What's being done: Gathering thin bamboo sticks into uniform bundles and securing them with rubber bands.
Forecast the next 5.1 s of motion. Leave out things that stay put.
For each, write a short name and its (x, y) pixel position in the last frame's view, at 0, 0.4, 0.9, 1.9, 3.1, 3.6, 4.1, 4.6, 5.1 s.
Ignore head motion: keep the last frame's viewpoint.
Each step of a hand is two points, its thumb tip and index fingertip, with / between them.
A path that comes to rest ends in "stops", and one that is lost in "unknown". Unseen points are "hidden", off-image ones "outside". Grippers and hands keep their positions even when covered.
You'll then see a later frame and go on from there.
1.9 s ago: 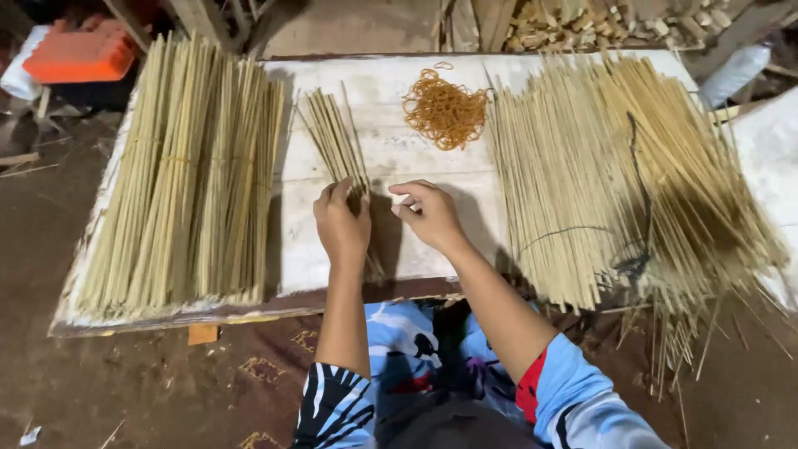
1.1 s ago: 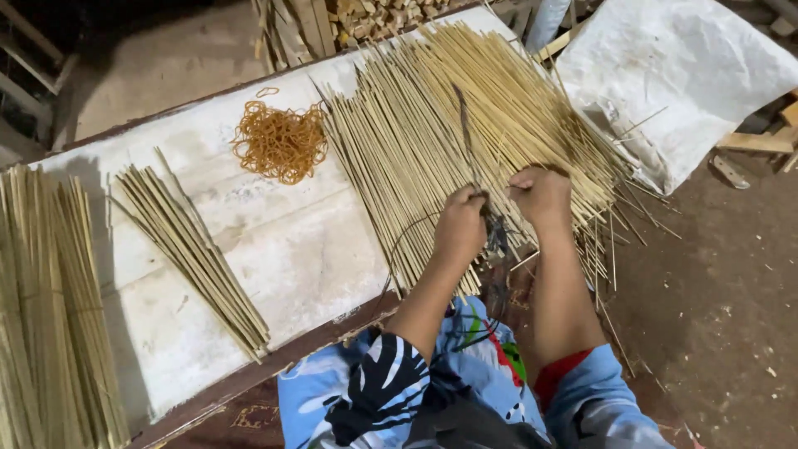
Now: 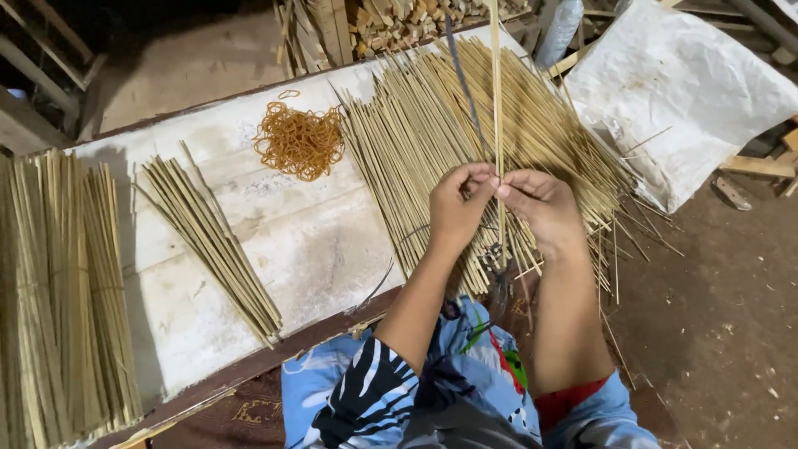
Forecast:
black tie strap: (491, 187) (413, 250) stops
small pile of bamboo sticks: (212, 247) (212, 247) (212, 247) (180, 242) (211, 240) stops
pair of thin bamboo sticks: (497, 112) (341, 143) (223, 251) hidden hidden hidden hidden hidden hidden
pair of thin bamboo sticks: hidden hidden hidden hidden hidden hidden (534, 113) (537, 109) (502, 107)
left hand: (496, 183)/(493, 174) (329, 216)/(321, 201) (226, 285)/(210, 277) (306, 361)/(240, 300) (396, 243)/(392, 222) (492, 206)/(495, 198) (505, 205)/(501, 196) (511, 192)/(508, 176) (493, 209)/(488, 183)
right hand: (494, 187)/(497, 179) (371, 208)/(370, 186) (255, 268)/(247, 254) (306, 345)/(255, 290) (481, 186)/(494, 166) (504, 194)/(508, 186) (523, 169)/(530, 162) (520, 156)/(537, 142) (491, 192)/(499, 176)

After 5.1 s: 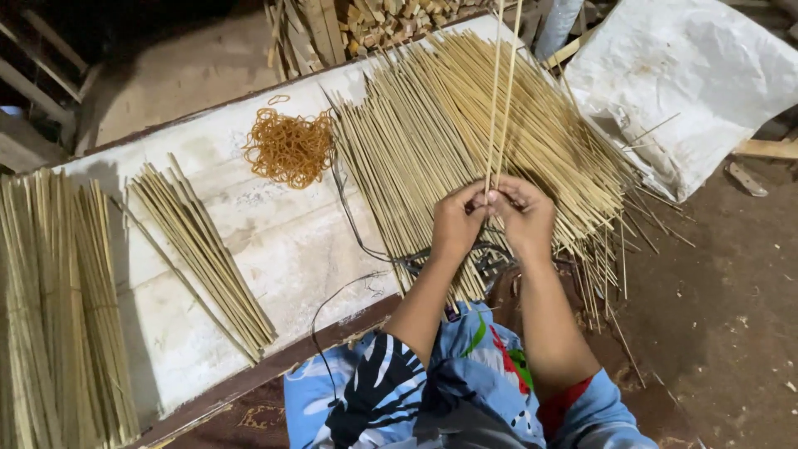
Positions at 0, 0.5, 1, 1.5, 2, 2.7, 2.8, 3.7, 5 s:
small pile of bamboo sticks: (206, 258) (206, 258) (206, 258) (206, 258) (206, 258) (206, 258) (206, 258) (185, 244) (202, 247)
pair of thin bamboo sticks: (500, 106) (478, 108) (479, 105) (488, 99) (484, 105) (510, 102) (498, 101) (185, 252) hidden
left hand: (493, 213)/(488, 186) (481, 215)/(472, 178) (484, 219)/(476, 186) (472, 230)/(464, 198) (446, 241)/(441, 216) (402, 254)/(398, 229) (362, 260)/(355, 235) (262, 347)/(215, 304) (487, 212)/(489, 198)
right hand: (490, 196)/(498, 178) (474, 197)/(482, 179) (473, 198)/(482, 181) (484, 195)/(494, 181) (495, 192)/(504, 182) (497, 188)/(506, 178) (493, 187)/(500, 176) (243, 307)/(230, 293) (502, 199)/(506, 195)

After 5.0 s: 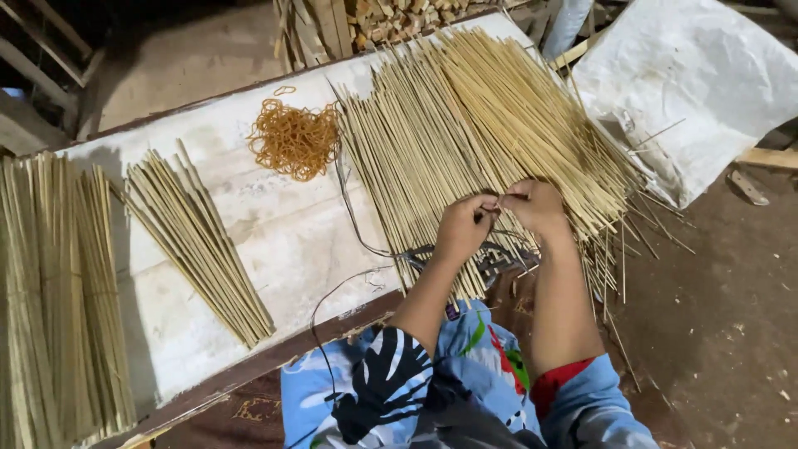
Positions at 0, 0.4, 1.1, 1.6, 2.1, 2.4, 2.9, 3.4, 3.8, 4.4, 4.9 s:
pair of thin bamboo sticks: hidden (510, 113) (295, 170) (195, 235) hidden hidden hidden hidden hidden hidden hidden
pair of thin bamboo sticks: hidden hidden hidden hidden hidden hidden (512, 96) (507, 95) (528, 102) (328, 134) (172, 248)
left hand: (491, 215)/(494, 201) (502, 200)/(500, 195) (302, 264)/(290, 245) (241, 307)/(211, 294) (399, 230)/(395, 214) (505, 211)/(508, 197) (523, 210)/(510, 176) (502, 211)/(501, 182) (506, 212)/(502, 168) (372, 235)/(349, 192) (247, 327)/(215, 306)
right hand: (506, 202)/(510, 197) (511, 203)/(511, 200) (350, 259)/(346, 230) (262, 304)/(243, 277) (482, 183)/(491, 166) (514, 206)/(514, 195) (520, 191)/(521, 185) (510, 191)/(511, 184) (518, 192)/(522, 184) (373, 209)/(370, 185) (236, 305)/(211, 277)

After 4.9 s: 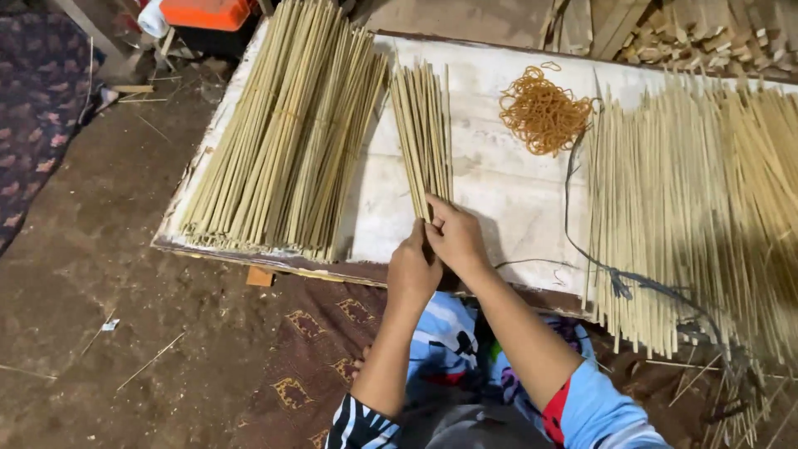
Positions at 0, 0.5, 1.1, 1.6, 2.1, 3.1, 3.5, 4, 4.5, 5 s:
pair of thin bamboo sticks: hidden hidden hidden (743, 243) outside (439, 157) hidden hidden hidden hidden
pair of thin bamboo sticks: hidden hidden hidden hidden hidden hidden hidden hidden (786, 220) (784, 185)
left hand: (436, 251)/(419, 219) (512, 249)/(495, 216) (746, 301)/(747, 292) (744, 305)/(744, 291) (733, 306)/(742, 283) (434, 234)/(421, 208) (466, 228)/(453, 201) (699, 294)/(696, 273) (737, 302)/(737, 282) (741, 286)/(725, 268)
right hand: (429, 228)/(427, 195) (547, 203)/(559, 184) (728, 300)/(732, 295) (739, 300)/(740, 290) (741, 287)/(751, 278) (442, 237)/(437, 207) (515, 229)/(526, 194) (707, 282)/(721, 276) (753, 282)/(745, 278) (742, 284)/(745, 279)

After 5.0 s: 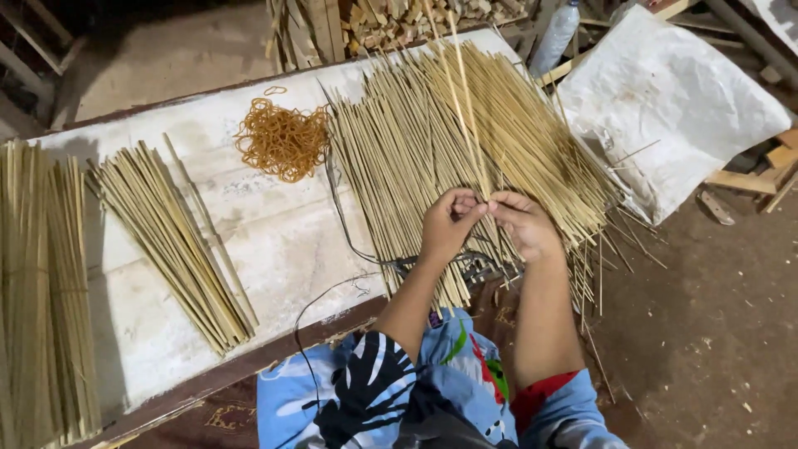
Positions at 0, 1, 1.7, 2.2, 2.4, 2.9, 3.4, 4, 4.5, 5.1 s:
pair of thin bamboo sticks: (466, 118) (467, 101) (496, 80) (247, 159) (139, 235) hidden hidden hidden hidden hidden
pair of thin bamboo sticks: hidden hidden hidden hidden hidden hidden hidden (479, 133) (455, 167) (490, 139)
left hand: (485, 211)/(474, 200) (476, 214)/(471, 206) (472, 206)/(467, 199) (291, 254)/(279, 238) (219, 306)/(197, 288) (219, 302)/(190, 290) (461, 222)/(466, 212) (488, 224)/(471, 204) (481, 226)/(465, 200) (490, 226)/(472, 202)
right hand: (489, 206)/(490, 201) (474, 219)/(475, 212) (478, 211)/(478, 194) (312, 254)/(299, 226) (245, 302)/(220, 276) (289, 267)/(274, 241) (484, 213)/(492, 207) (483, 208)/(485, 202) (475, 220)/(478, 209) (492, 210)/(493, 201)

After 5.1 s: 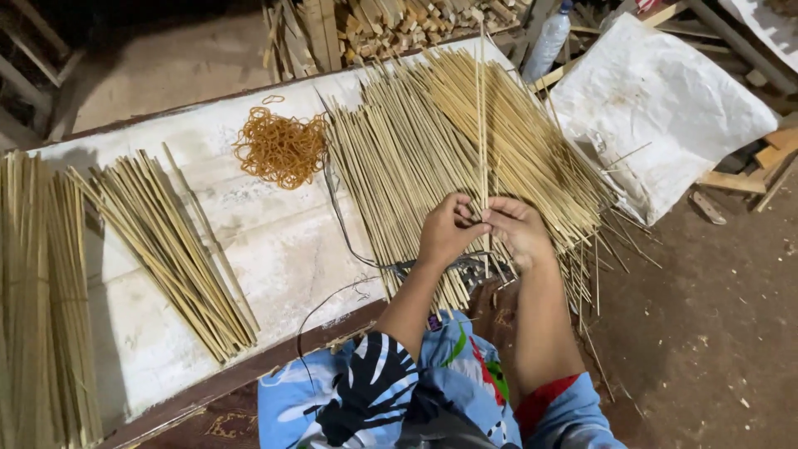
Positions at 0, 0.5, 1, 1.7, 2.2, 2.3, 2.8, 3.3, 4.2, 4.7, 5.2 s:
pair of thin bamboo sticks: (483, 143) (463, 114) (176, 241) hidden hidden hidden hidden hidden hidden hidden hidden
pair of thin bamboo sticks: hidden hidden hidden hidden hidden hidden (465, 138) (576, 128) (262, 162) (160, 259) hidden
single thin bamboo stick: hidden hidden hidden hidden hidden hidden (453, 133) (410, 152) (397, 145) (397, 145) (377, 143)
left hand: (484, 228)/(466, 204) (447, 206)/(445, 189) (208, 306)/(189, 289) (326, 247)/(315, 236) (470, 219)/(472, 211) (472, 220)/(472, 211) (485, 221)/(473, 208) (476, 203)/(451, 176) (325, 259)/(309, 237) (210, 329)/(183, 320) (293, 270)/(275, 253)
right hand: (485, 213)/(486, 204) (454, 192)/(456, 175) (250, 288)/(231, 266) (388, 198)/(391, 180) (478, 218)/(481, 211) (480, 215)/(481, 209) (482, 195)/(482, 194) (551, 162)/(554, 165) (324, 245)/(322, 228) (215, 314)/(203, 290) (423, 177)/(426, 157)

